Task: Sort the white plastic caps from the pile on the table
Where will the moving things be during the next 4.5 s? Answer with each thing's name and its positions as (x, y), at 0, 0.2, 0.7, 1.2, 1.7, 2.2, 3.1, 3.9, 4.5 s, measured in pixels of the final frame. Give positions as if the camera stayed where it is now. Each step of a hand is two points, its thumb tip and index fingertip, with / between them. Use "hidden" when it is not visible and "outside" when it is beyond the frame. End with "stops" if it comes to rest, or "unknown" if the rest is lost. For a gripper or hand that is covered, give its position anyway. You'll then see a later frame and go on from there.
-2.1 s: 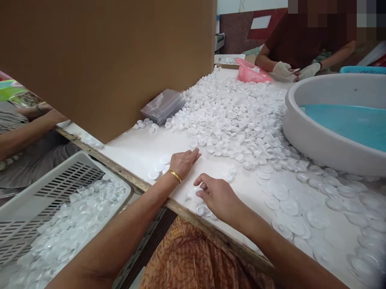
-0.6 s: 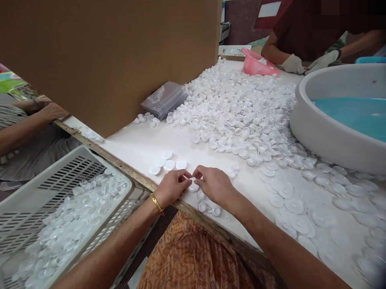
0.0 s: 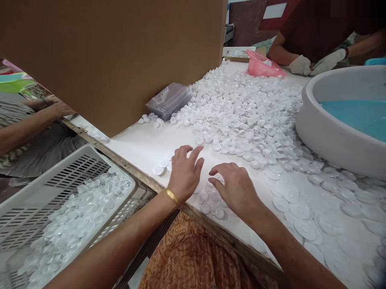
left hand: (202, 161)/(203, 149) (218, 162)/(223, 147) (220, 164)/(223, 149) (197, 153)/(197, 142) (195, 155)/(197, 150) (215, 184)/(217, 177) (201, 172)/(203, 168) (209, 148)/(212, 138) (218, 153)/(224, 141)
right hand: (212, 180)/(210, 176) (228, 181)/(225, 178) (233, 182)/(227, 180) (200, 195)/(193, 188) (205, 188)/(201, 177) (288, 203)/(283, 200) (208, 171)/(205, 167) (214, 171)/(208, 166) (231, 184)/(222, 174)

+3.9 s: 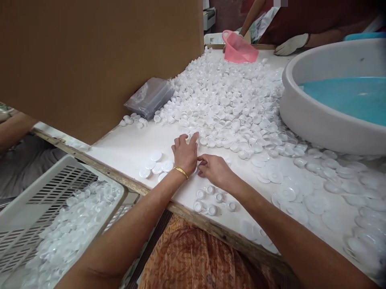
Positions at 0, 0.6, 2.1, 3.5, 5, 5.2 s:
white plastic cap: hidden hidden (187, 179) hidden (166, 171) (166, 171)
left hand: (194, 144)/(197, 133) (204, 148)/(209, 135) (171, 143)/(183, 139) (173, 179)/(180, 173) (216, 161)/(219, 160) (217, 161)/(220, 159)
right hand: (201, 168)/(194, 163) (217, 179)/(208, 169) (189, 187)/(183, 174) (208, 171)/(208, 162) (239, 172)/(236, 176) (255, 163)/(251, 165)

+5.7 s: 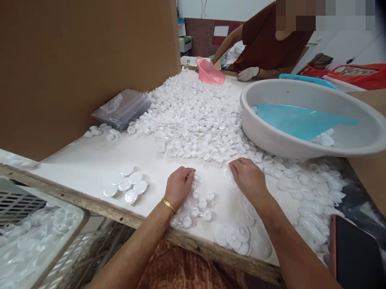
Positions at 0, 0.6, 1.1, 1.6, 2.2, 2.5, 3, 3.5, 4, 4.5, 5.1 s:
white plastic cap: hidden (197, 176) (194, 173) (185, 173) (184, 173) (184, 173) (183, 173) (170, 182) (168, 170) (170, 173) (175, 187)
left hand: (192, 172)/(197, 173) (192, 172)/(194, 170) (192, 173)/(192, 174) (182, 170)/(181, 166) (187, 154)/(189, 140) (189, 153)/(191, 140) (175, 147)/(174, 136) (161, 176)/(165, 169) (164, 180)/(160, 165) (169, 177)/(171, 178) (171, 185)/(176, 195)
right hand: (232, 164)/(230, 167) (199, 172)/(199, 173) (196, 174)/(194, 173) (187, 175)/(185, 171) (185, 176)/(183, 172) (184, 176)/(184, 170) (183, 175)/(183, 169) (173, 185)/(172, 176) (169, 179)/(168, 167) (174, 180)/(171, 169) (174, 188)/(172, 181)

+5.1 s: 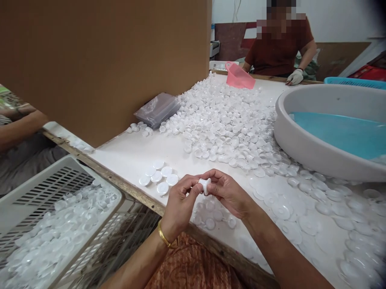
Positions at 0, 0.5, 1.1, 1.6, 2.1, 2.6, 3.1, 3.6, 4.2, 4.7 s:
white plastic cap: (204, 186) (181, 184) (175, 177) (170, 171) stops
white plastic cap: hidden hidden hidden (235, 178) (208, 177) hidden hidden hidden hidden (201, 179)
left hand: (203, 184)/(206, 194) (176, 183)/(180, 175) (184, 180)/(187, 172) (213, 183)/(214, 178) (200, 176)/(204, 174) (210, 152)/(215, 142) (219, 155)/(226, 143) (219, 156)/(227, 144) (214, 154)/(215, 140) (194, 170)/(200, 163)
right hand: (207, 187)/(204, 180) (185, 182)/(182, 182) (260, 186)/(261, 179) (236, 184)/(237, 174) (208, 182)/(208, 173) (208, 182)/(210, 176) (214, 181)/(214, 176) (214, 179)/(215, 178) (211, 183)/(210, 184) (204, 188)/(203, 172)

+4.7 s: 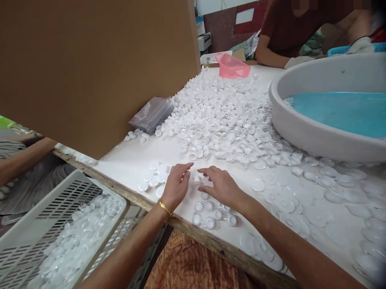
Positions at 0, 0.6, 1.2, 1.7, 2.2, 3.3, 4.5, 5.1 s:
white plastic cap: (197, 179) (189, 182) (191, 185) (177, 180) (166, 176) stops
left hand: (188, 171)/(194, 163) (185, 186)/(188, 172) (191, 188)/(187, 193) unknown
right hand: (200, 188)/(199, 171) (195, 188)/(187, 178) (190, 193)/(190, 186) (260, 188)/(257, 177) (253, 172)/(248, 170) (209, 185)/(202, 181) (269, 175)/(261, 171) (256, 187)/(248, 181)

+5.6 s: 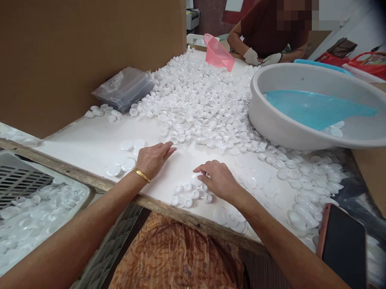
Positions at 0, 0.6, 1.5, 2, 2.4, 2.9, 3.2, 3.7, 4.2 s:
white plastic cap: (205, 173) (189, 167) hidden hidden (188, 168) (196, 159) (201, 161) (201, 161) (153, 168)
left hand: (175, 150)/(172, 147) (172, 149)/(169, 148) (208, 148)/(213, 135) (211, 148)/(213, 134) (194, 148)/(191, 143) (198, 165)/(195, 150) (204, 168)/(200, 150) (200, 166)/(198, 154) (149, 161)/(154, 157)
right hand: (200, 175)/(194, 173) (191, 165)/(187, 160) (218, 165)/(213, 161) (212, 168)/(207, 164) (204, 174)/(200, 170) (203, 173)/(201, 157) (208, 170)/(208, 160) (209, 169)/(205, 169) (244, 158)/(242, 156)

